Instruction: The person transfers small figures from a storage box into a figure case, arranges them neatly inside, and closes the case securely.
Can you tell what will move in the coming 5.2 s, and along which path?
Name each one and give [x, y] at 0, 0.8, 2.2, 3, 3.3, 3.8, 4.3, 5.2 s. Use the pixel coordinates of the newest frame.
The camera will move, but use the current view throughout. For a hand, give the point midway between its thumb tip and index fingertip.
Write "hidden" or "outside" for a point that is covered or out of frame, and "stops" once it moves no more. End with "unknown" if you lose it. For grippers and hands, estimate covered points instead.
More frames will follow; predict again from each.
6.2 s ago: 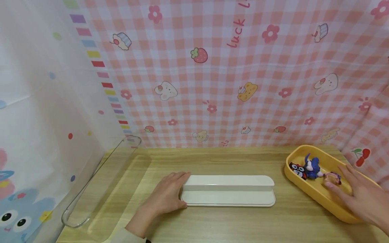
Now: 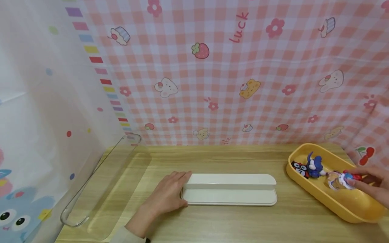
blue and white ice-cream figure with red top: hidden [318, 165] [251, 167] [224, 173] [217, 176] [205, 182] [199, 186] [196, 188]

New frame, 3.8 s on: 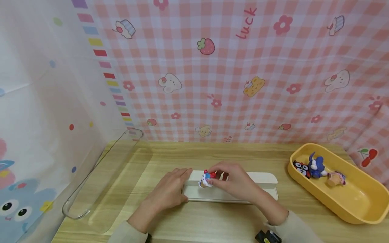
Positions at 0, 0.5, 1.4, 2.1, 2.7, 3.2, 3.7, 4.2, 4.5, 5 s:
blue and white ice-cream figure with red top: [207, 180] [201, 183] [197, 184] stops
right hand: [206, 176] [199, 180] [194, 181] [191, 181] [191, 182] [192, 182] [192, 182] [198, 174] [211, 167] [246, 163]

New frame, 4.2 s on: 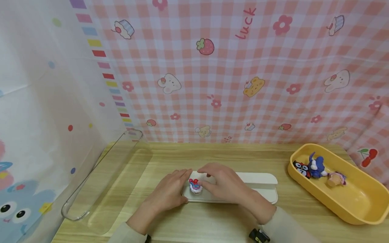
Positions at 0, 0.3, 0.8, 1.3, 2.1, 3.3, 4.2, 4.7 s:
blue and pink cupcake figure: [336, 179] [336, 179] [336, 179] [336, 179] [336, 179] [334, 181] [329, 184] [328, 181]
right hand: [197, 175] [211, 168] [246, 164] [291, 158] [326, 155] [323, 173] [324, 176] [314, 179]

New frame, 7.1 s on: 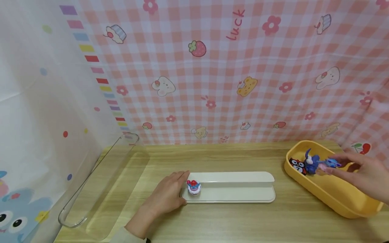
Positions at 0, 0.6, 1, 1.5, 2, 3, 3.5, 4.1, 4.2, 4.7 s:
blue and pink cupcake figure: [328, 166] [309, 162] [295, 163] [275, 167] [256, 173] [230, 179] [221, 184] [216, 186] stops
right hand: [320, 162] [303, 160] [288, 163] [270, 167] [252, 171] [225, 177] [216, 182] [211, 183] stops

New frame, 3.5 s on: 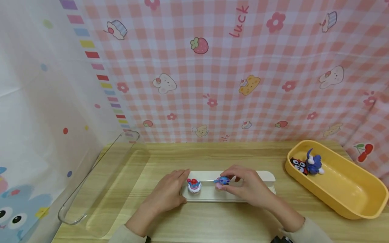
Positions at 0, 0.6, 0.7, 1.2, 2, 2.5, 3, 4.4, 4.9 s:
blue and pink cupcake figure: [222, 183] [216, 185] [216, 185] [214, 186] stops
right hand: [217, 181] [211, 182] [211, 183] [209, 183] [208, 183] [215, 178] [240, 168] [305, 140] [301, 153]

